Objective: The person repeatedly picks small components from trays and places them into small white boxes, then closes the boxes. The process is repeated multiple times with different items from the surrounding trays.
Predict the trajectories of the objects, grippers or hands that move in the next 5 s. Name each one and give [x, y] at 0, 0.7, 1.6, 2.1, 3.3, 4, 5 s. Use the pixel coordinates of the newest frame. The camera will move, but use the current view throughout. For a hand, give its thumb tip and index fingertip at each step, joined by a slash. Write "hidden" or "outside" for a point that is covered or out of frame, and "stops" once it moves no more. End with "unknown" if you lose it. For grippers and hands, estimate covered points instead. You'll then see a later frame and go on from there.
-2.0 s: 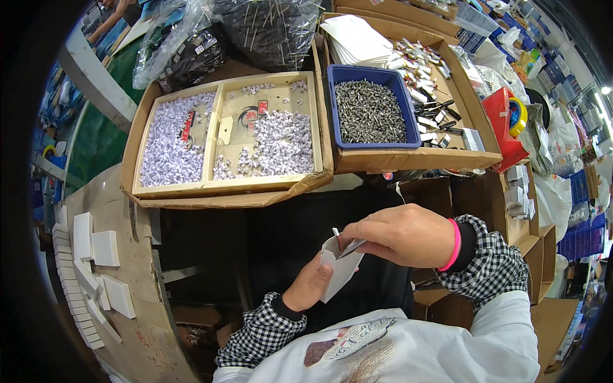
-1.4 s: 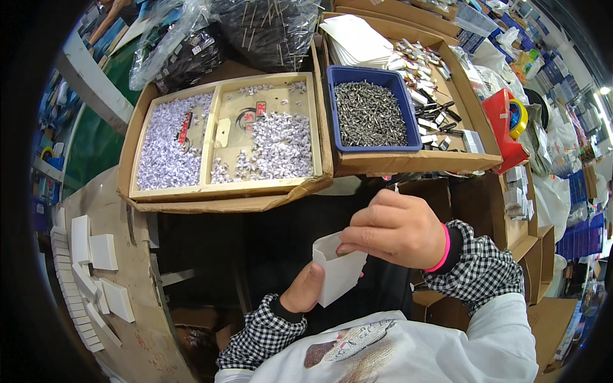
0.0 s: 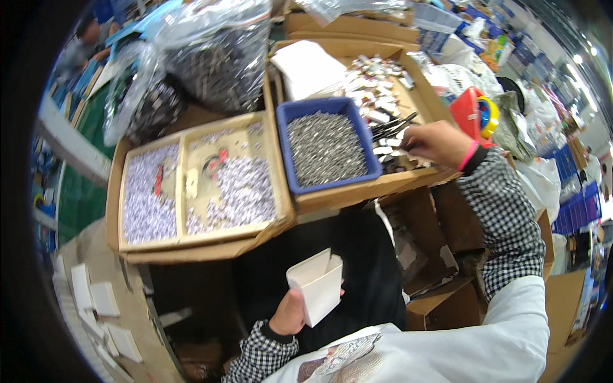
small white cardboard box: [317, 287] [322, 296] [292, 286] [294, 287] hidden [272, 296] [303, 296]
black mini screwdriver: [406, 147] [323, 277] [293, 277] [292, 277] hidden hidden hidden
left hand: [291, 290]/[328, 267] [298, 297]/[330, 267] [278, 304]/[294, 263] [275, 300]/[294, 266] unknown
right hand: [414, 156]/[412, 143] [324, 278]/[308, 249] [295, 269]/[289, 261] [232, 168]/[227, 166] [178, 165]/[176, 162] [263, 284]/[246, 281] [325, 152]/[321, 144]

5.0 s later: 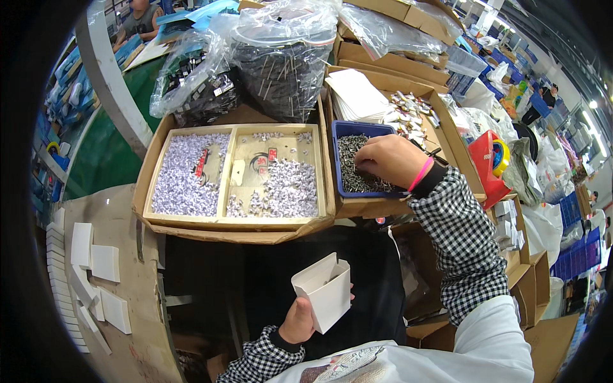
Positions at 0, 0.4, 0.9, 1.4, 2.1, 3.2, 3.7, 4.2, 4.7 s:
small white cardboard box: [325, 293] [325, 288] [335, 293] [340, 308] [340, 317] [354, 311] [351, 312] [349, 315] [347, 317]
left hand: [297, 300]/[336, 269] [295, 291]/[336, 266] [301, 293]/[346, 270] [326, 298]/[311, 279] [326, 314]/[327, 311] [372, 328]/[344, 281] [369, 327]/[338, 284] [358, 326]/[347, 292] [351, 328]/[339, 297]
right hand: [363, 169]/[360, 162] [369, 184]/[369, 176] [364, 270]/[359, 254] [364, 301]/[361, 283] [358, 306]/[355, 300] [359, 301]/[354, 291] [357, 305]/[353, 294] [360, 304]/[353, 295] [370, 311]/[360, 301]

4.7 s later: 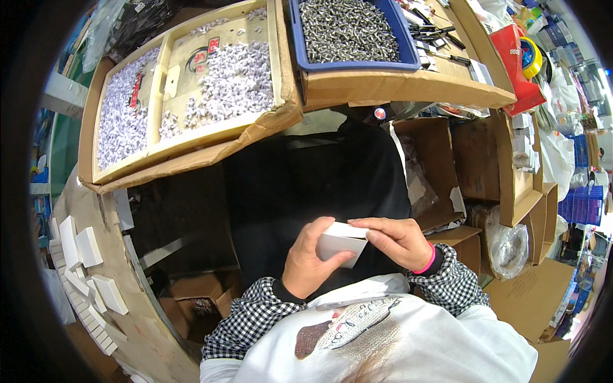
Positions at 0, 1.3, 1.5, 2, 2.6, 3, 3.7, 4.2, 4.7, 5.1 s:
piece of clear tape: hidden hidden hidden hidden hidden hidden [539, 85] [531, 99] [510, 103] [364, 220]
left hand: [349, 257]/[330, 219] [348, 259]/[334, 225] [345, 258]/[332, 226] [327, 256]/[320, 235] [326, 246]/[328, 235] [323, 239]/[318, 223] unknown
right hand: [370, 237]/[357, 223] [368, 246]/[361, 233] [362, 247]/[358, 231] [353, 243]/[348, 225] [350, 239]/[343, 228] [539, 117]/[534, 111] [548, 85]/[539, 88] [539, 108]/[531, 103] [512, 110]/[506, 105] [379, 219]/[367, 190]

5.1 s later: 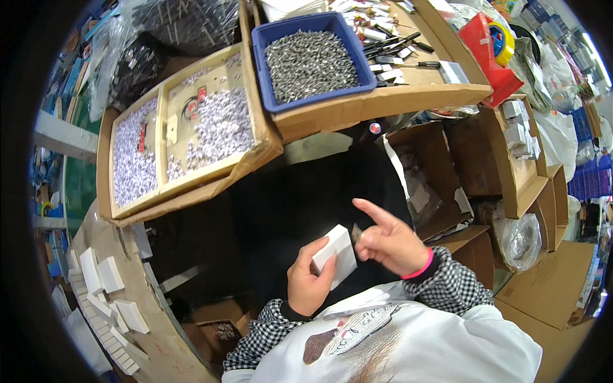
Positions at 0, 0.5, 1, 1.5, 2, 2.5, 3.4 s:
small white cardboard box: [335, 256] [327, 255] [331, 255] [300, 262] [87, 331] hidden hidden
piece of clear tape: [356, 233] [331, 251] [331, 252] hidden hidden hidden hidden
left hand: [335, 260]/[324, 240] [329, 266]/[316, 243] [327, 265]/[326, 247] [296, 256]/[282, 236] [94, 311]/[77, 318] [253, 253]/[250, 243] [296, 250]/[301, 245]
right hand: [368, 230]/[358, 205] [336, 248]/[334, 229] [335, 251]/[334, 232] [342, 252]/[334, 228] [330, 250]/[320, 242] [361, 210]/[354, 198] outside

